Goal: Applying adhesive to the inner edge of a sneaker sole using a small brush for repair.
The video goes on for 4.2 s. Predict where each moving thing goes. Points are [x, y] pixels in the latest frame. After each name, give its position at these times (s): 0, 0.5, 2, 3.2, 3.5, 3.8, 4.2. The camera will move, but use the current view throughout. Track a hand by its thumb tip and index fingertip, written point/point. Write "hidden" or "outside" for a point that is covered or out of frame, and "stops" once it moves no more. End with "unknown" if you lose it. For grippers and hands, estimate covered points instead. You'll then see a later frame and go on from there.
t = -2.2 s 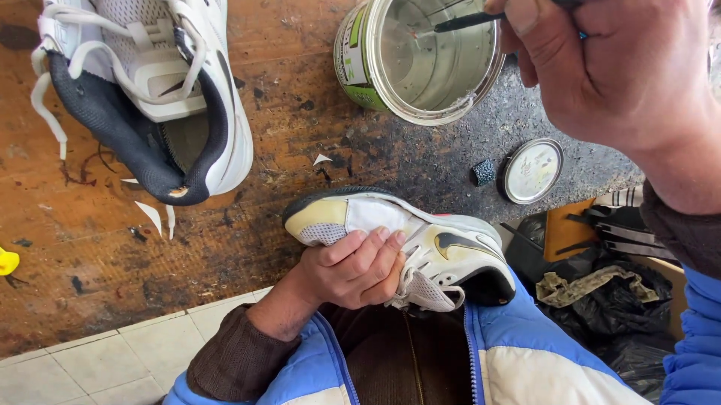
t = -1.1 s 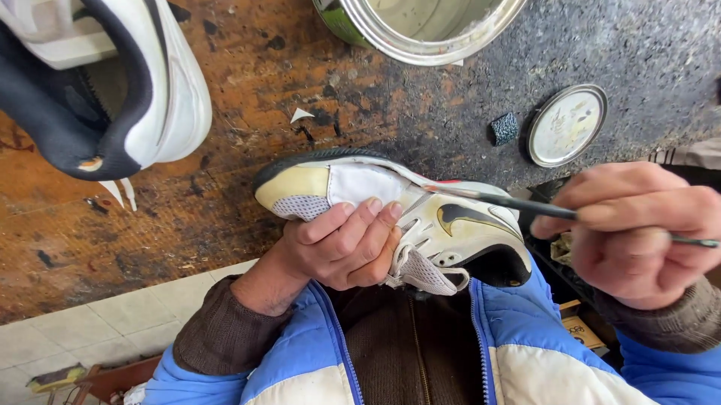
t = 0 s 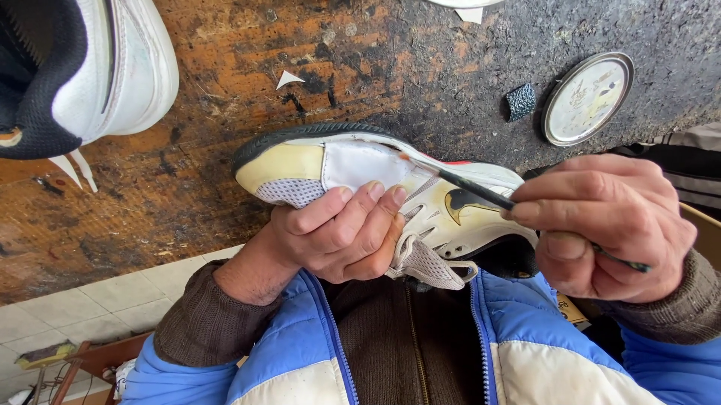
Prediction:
small dark-handled brush: [516, 209] [518, 220] [478, 209] [474, 209] [474, 208] [466, 208] [449, 200]
right hand: [557, 234]/[513, 212] [555, 236]/[518, 226] [517, 234]/[479, 209] [506, 234]/[468, 207] [499, 235]/[463, 212] [494, 234]/[457, 210] [481, 223]/[445, 201]

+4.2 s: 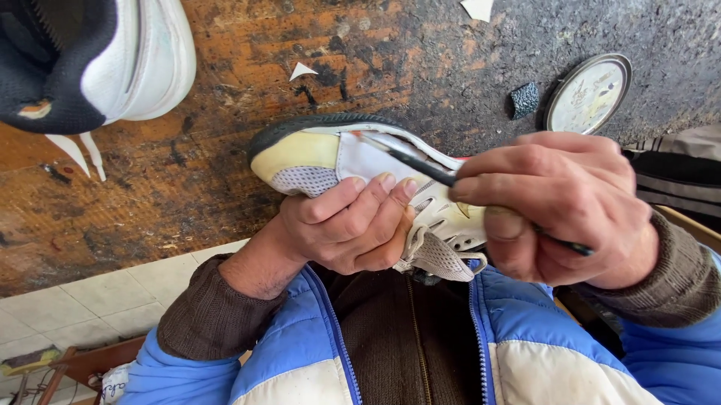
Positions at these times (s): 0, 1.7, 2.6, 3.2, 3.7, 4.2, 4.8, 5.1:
small dark-handled brush: [464, 187] hidden [536, 207] [693, 136] outside outside [602, 141] [584, 233]

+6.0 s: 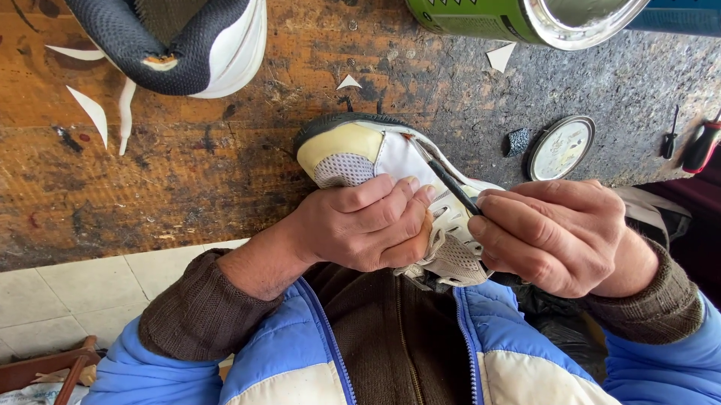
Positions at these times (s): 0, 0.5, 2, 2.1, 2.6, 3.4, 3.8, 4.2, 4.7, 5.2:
small dark-handled brush: [469, 205] [457, 202] [484, 194] [494, 201] [475, 206] [466, 206] [474, 194] [494, 207] [485, 207] [607, 211]
right hand: [485, 263]/[478, 225] [483, 257]/[464, 223] [513, 259]/[496, 212] [520, 264]/[501, 216] [494, 271]/[481, 228] [493, 269]/[474, 228] [495, 269]/[476, 210] [519, 282]/[497, 221] [502, 277]/[486, 223] [664, 207]/[598, 200]

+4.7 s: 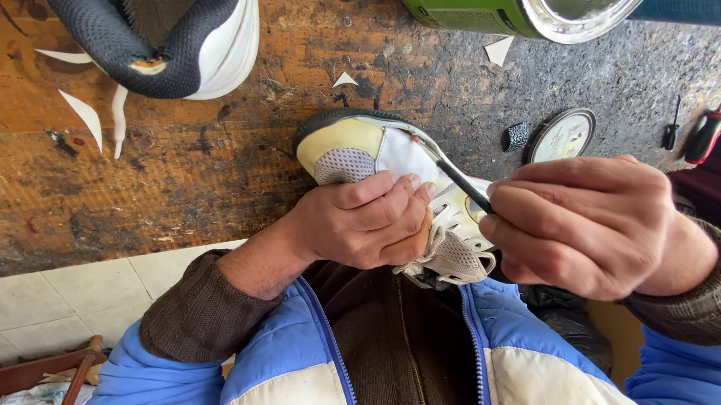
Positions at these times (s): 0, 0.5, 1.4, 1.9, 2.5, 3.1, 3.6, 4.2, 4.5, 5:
white sneaker with yellowed toe cap: [424, 186] [428, 194] [445, 203] [441, 200] [433, 196] [428, 193] stops
small dark-handled brush: [484, 205] [610, 203] outside [596, 77] [517, 225] [493, 217] [492, 221] [487, 221] [484, 219] [489, 221]
left hand: [427, 213]/[424, 216] [424, 218]/[421, 218] [431, 231]/[433, 224] [433, 220]/[431, 218] [434, 218]/[429, 220] [431, 228]/[430, 215] stops
right hand: [502, 276]/[485, 221] [667, 199]/[600, 192] outside unknown

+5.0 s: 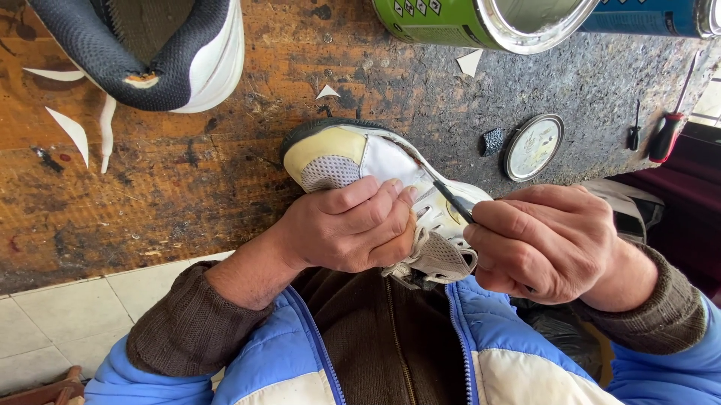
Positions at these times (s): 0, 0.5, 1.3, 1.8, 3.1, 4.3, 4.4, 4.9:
white sneaker with yellowed toe cap: [407, 192] [408, 193] [408, 194] [409, 195] [429, 208] [410, 195] stops
small dark-handled brush: [465, 215] [450, 209] [444, 208] [473, 210] outside [540, 244] [514, 240] [485, 227]
right hand: [481, 282]/[470, 231] [470, 269]/[456, 234] [466, 261]/[454, 238] [493, 270]/[476, 221] outside [581, 291]/[567, 270] [541, 298]/[539, 265] [502, 271]/[498, 239]

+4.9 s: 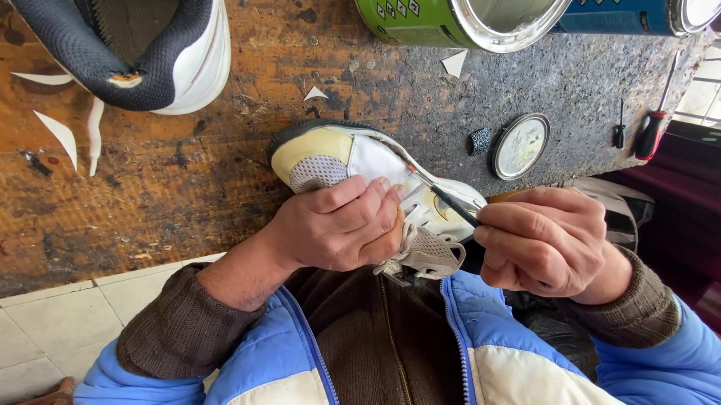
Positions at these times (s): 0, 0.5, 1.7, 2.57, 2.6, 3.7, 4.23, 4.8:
white sneaker with yellowed toe cap: [398, 192] [396, 192] [398, 193] [402, 192] [401, 192] [400, 190] [397, 188] [408, 204]
small dark-handled brush: [473, 222] [449, 215] [468, 211] [473, 209] [472, 209] [449, 193] [420, 185] [648, 182]
right hand: [490, 264]/[486, 233] [460, 268]/[460, 232] [485, 263]/[475, 225] [494, 251]/[484, 220] [490, 253]/[478, 218] [473, 253]/[456, 207] [454, 226]/[429, 203] [590, 257]/[604, 261]

